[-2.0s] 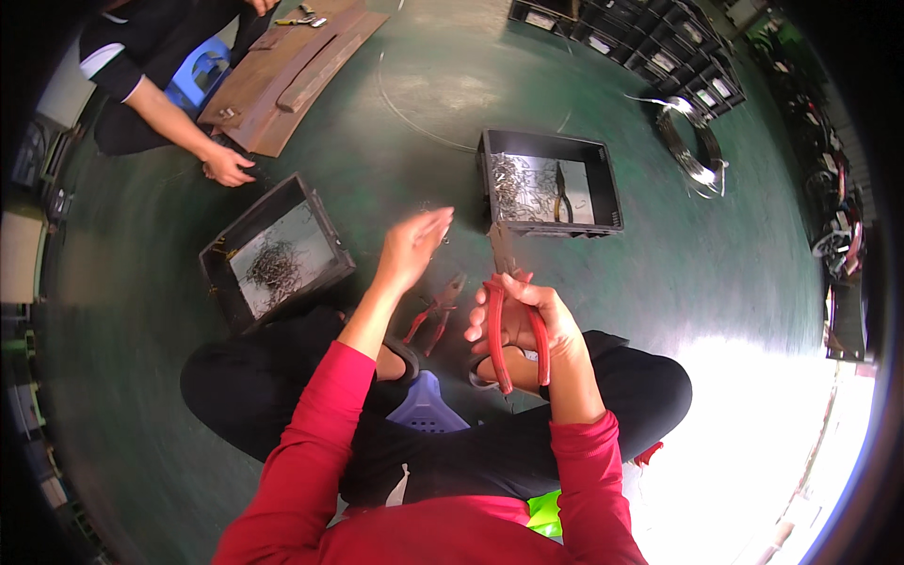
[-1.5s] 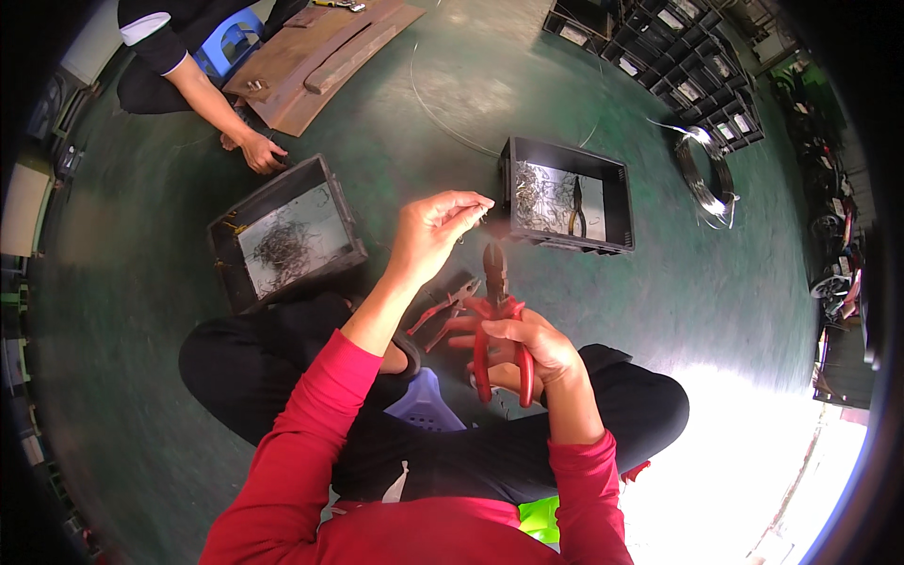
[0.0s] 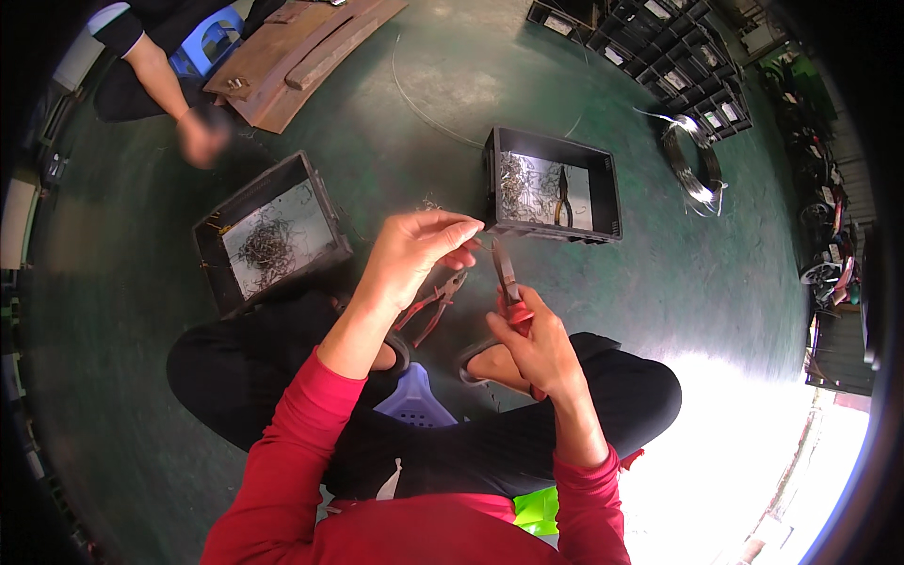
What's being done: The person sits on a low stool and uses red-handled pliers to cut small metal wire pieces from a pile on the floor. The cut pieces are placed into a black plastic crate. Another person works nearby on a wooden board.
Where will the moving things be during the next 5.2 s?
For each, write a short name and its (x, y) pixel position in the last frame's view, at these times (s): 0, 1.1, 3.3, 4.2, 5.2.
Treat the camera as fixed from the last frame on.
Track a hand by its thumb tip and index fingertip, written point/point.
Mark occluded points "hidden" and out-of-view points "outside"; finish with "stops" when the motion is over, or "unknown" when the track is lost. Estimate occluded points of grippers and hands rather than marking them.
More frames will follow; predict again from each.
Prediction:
red-handled cutting pliers: (514, 302) (524, 314) (544, 369) (564, 353) (517, 286)
small metal wire piece: (483, 230) (498, 228) (532, 291) (529, 277) (463, 212)
left hand: (463, 221)/(473, 221) (472, 231)/(486, 224) (528, 306)/(522, 303) (517, 291)/(525, 289) (449, 210)/(459, 206)
right hand: (492, 317)/(508, 293) (499, 324)/(517, 299) (514, 371)/(524, 374) (532, 359)/(542, 368) (494, 298)/(500, 279)

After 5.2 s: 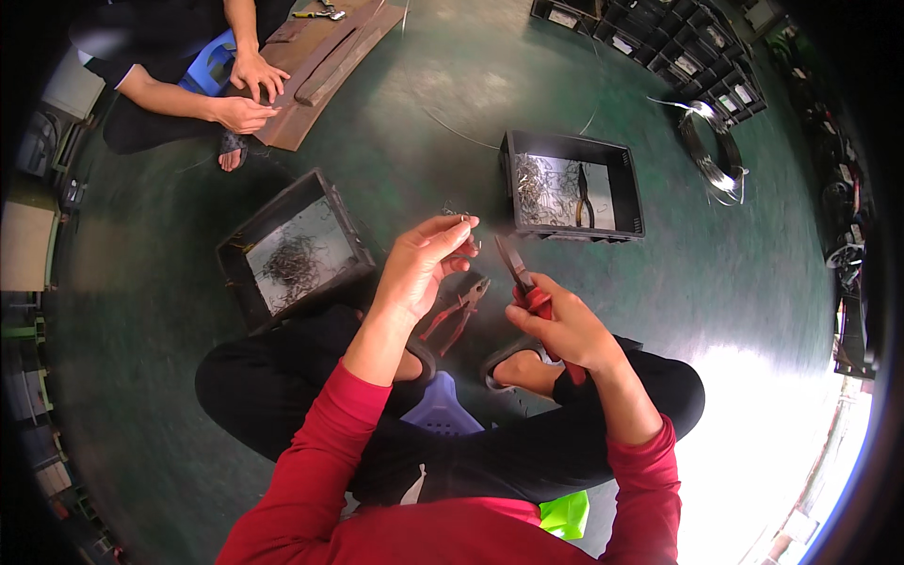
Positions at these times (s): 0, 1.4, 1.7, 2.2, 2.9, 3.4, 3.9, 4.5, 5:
red-handled cutting pliers: (534, 297) (528, 298) (528, 298) (571, 275) (550, 283) (531, 286) (533, 287) (539, 285) (546, 286)
red and black handled pliers: (462, 309) (462, 309) (465, 307) (466, 305) (479, 276) (482, 278) (482, 282) (480, 285) (464, 278)
small metal wire piece: (475, 226) (500, 240) (500, 243) (520, 238) (540, 234) (515, 230) (514, 232) (517, 234) (527, 233)
left hand: (460, 225)/(471, 220) (486, 246)/(484, 240) (488, 247)/(486, 243) (466, 298)/(443, 272) (472, 307)/(470, 278) (474, 308)/(471, 266) (481, 310)/(475, 302) (484, 311)/(482, 313) (472, 303)/(463, 275)
right hand: (511, 310)/(518, 289) (505, 304)/(511, 297) (504, 304)/(510, 297) (546, 262)/(546, 288) (525, 273)/(534, 296) (508, 277)/(517, 301) (511, 280)/(531, 290) (523, 284)/(549, 280) (523, 280)/(534, 291)

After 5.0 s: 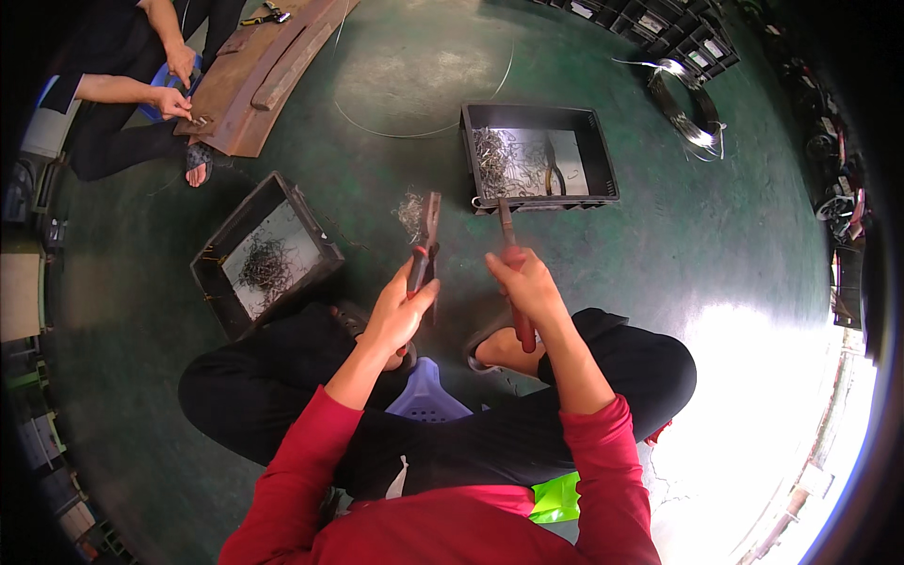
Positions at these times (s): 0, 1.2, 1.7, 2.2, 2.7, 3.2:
red-handled cutting pliers: (514, 260) (611, 194) (607, 200) (541, 240) (466, 284) (483, 273)
red and black handled pliers: (424, 261) (429, 297) stops
small metal wire piece: hidden hidden hidden (432, 197) (400, 186) (420, 205)
left hand: (437, 286)/(427, 258) (407, 197)/(402, 198) (400, 199)/(394, 198) (420, 188)/(424, 180) (375, 190)/(379, 177) (402, 205)/(412, 189)
right hand: (488, 256)/(503, 267) (597, 191)/(591, 185) (587, 206)/(580, 193) (519, 261)/(523, 228) (446, 304)/(445, 292) (457, 291)/(463, 268)

